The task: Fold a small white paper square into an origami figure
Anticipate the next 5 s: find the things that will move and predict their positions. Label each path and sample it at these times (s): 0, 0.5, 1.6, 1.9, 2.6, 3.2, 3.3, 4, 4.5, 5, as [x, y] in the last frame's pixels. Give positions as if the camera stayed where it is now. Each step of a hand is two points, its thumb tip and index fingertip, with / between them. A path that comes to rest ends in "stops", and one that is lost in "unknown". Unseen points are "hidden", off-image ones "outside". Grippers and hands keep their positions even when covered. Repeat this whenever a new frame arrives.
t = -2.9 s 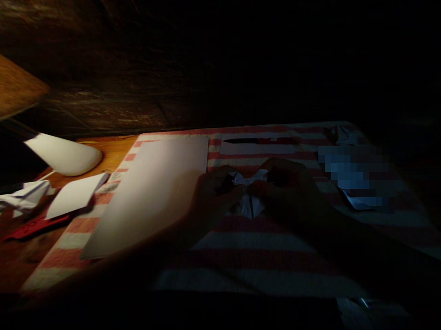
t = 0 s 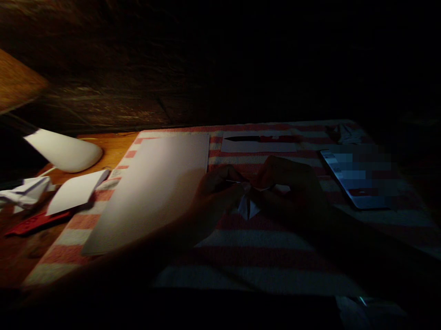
small white folded origami paper: [247, 198] [248, 198] [247, 184] [249, 182] [247, 184] [247, 188] [247, 188] [250, 204] [250, 201] [250, 186]
left hand: [248, 187]/[242, 188] [249, 189]/[241, 188] [251, 195]/[250, 178] [245, 185]/[252, 181] [245, 183]/[250, 182] [245, 187]/[247, 189] [246, 185]/[250, 184] [253, 190]/[244, 201] [251, 186]/[244, 197] [246, 190]/[252, 185]

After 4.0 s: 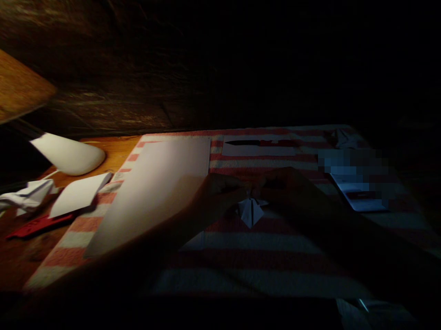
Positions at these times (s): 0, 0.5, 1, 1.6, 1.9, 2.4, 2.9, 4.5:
small white folded origami paper: [251, 207] [250, 204] [251, 189] [255, 191] [255, 193] [252, 191] hidden [256, 193]
left hand: [253, 193]/[244, 204] [252, 189]/[245, 200] [247, 193]/[253, 189] [247, 203]/[257, 190] [246, 202]/[256, 200] [246, 198]/[256, 196] [247, 207]/[251, 216] [246, 192]/[254, 179]
right hand: [251, 196]/[256, 196] [250, 190]/[258, 198] [258, 193]/[257, 190] [264, 197]/[264, 205] [265, 200]/[262, 208] [263, 197]/[261, 203] [261, 212]/[252, 212] unknown

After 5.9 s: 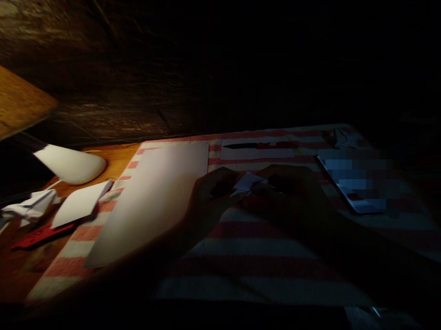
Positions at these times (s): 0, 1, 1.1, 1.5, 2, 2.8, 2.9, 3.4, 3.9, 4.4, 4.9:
small white folded origami paper: [249, 184] [255, 213] [256, 213] [267, 205] [258, 190] [250, 182] [250, 183] [255, 186] [261, 218] [254, 209] [256, 204]
left hand: [248, 195]/[243, 188] [242, 202]/[241, 204] [241, 204]/[242, 206] [251, 207]/[251, 204] [255, 205]/[241, 203] [246, 192]/[244, 189] [247, 194]/[244, 191] [251, 198]/[242, 183] [245, 209]/[252, 216] [251, 209]/[251, 203] [253, 205]/[235, 210]
right hand: [250, 191]/[250, 190] [266, 203]/[272, 220] [266, 202]/[274, 220] [261, 210]/[274, 209] [254, 201]/[265, 202] [247, 199]/[254, 196] [246, 199]/[257, 199] [255, 193]/[257, 197] [266, 212]/[255, 210] [263, 206]/[258, 208] [259, 204]/[251, 205]

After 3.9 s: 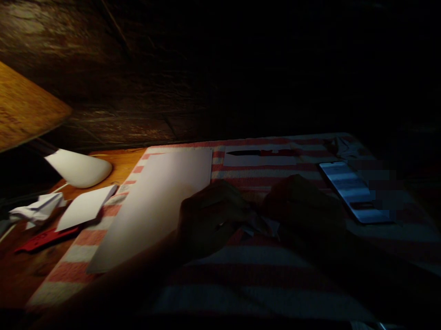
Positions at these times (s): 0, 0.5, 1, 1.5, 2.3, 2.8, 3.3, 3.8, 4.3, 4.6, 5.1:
small white folded origami paper: [265, 226] [258, 217] [260, 211] [254, 194] [254, 193] [255, 195] [256, 194] [260, 199] [273, 200] [263, 203] [257, 195]
left hand: [249, 217]/[256, 224] [255, 217]/[256, 211] [257, 212]/[239, 217] [246, 199]/[249, 195] [236, 191]/[239, 180] [246, 201]/[245, 194] [245, 196]/[246, 194] [250, 199]/[251, 210] [243, 201]/[246, 197] [245, 218]/[253, 187] [257, 221]/[259, 187]
right hand: [271, 220]/[260, 218] [268, 214]/[262, 216] [263, 211]/[255, 212] [252, 205]/[252, 185] [259, 193]/[260, 195] [257, 189]/[262, 191] [259, 183]/[264, 186] [260, 182]/[260, 185] [263, 185]/[262, 190] [260, 189]/[258, 187] [259, 188]/[261, 181]

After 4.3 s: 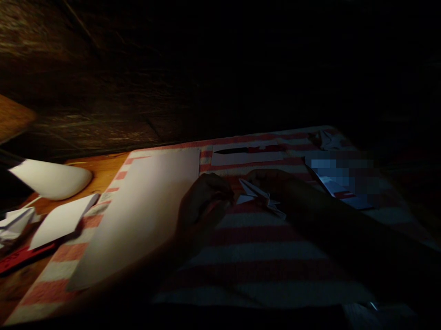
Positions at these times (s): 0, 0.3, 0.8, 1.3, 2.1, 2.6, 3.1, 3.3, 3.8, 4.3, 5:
small white folded origami paper: [260, 197] [250, 200] [244, 193] [241, 196] [239, 199] [236, 202] [239, 199] [242, 206] [244, 203] [243, 212] [238, 199]
left hand: [229, 201]/[233, 196] [232, 217]/[238, 186] [245, 219]/[245, 185] [235, 199]/[240, 190] [235, 197]/[230, 187] [237, 203]/[228, 198] [233, 200]/[234, 197] [237, 205]/[235, 208] [234, 196]/[235, 201] [250, 216]/[242, 211] [242, 200]/[230, 203]
right hand: [249, 183]/[249, 188] [247, 187]/[245, 185] [245, 186]/[248, 179] [244, 185]/[247, 199] [244, 208]/[242, 201] [244, 200]/[246, 206] [242, 195]/[251, 203] [242, 202]/[252, 206] [243, 198]/[256, 202] [242, 209]/[250, 211] [238, 196]/[243, 199]

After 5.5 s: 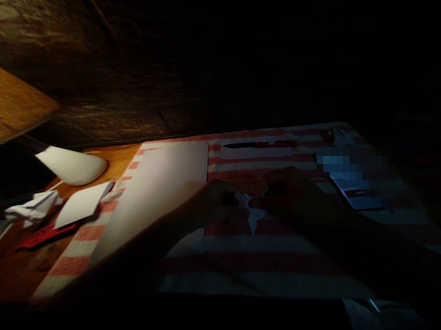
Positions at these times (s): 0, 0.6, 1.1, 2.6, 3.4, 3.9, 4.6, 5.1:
small white folded origami paper: [252, 211] [254, 214] [247, 212] [237, 184] [231, 155] [244, 170] [249, 175] [248, 184]
left hand: [249, 219]/[243, 212] [256, 219]/[250, 216] [259, 217]/[252, 215] [250, 192]/[243, 186] [246, 160]/[235, 162] [255, 185]/[250, 177] [255, 185]/[249, 178] [256, 200]/[251, 194]
right hand: [249, 206]/[256, 207] [252, 205]/[256, 200] [244, 202]/[255, 205] [242, 197]/[246, 200] [246, 172]/[249, 173] [244, 173]/[249, 173] [247, 173]/[259, 180] [242, 189]/[249, 185]

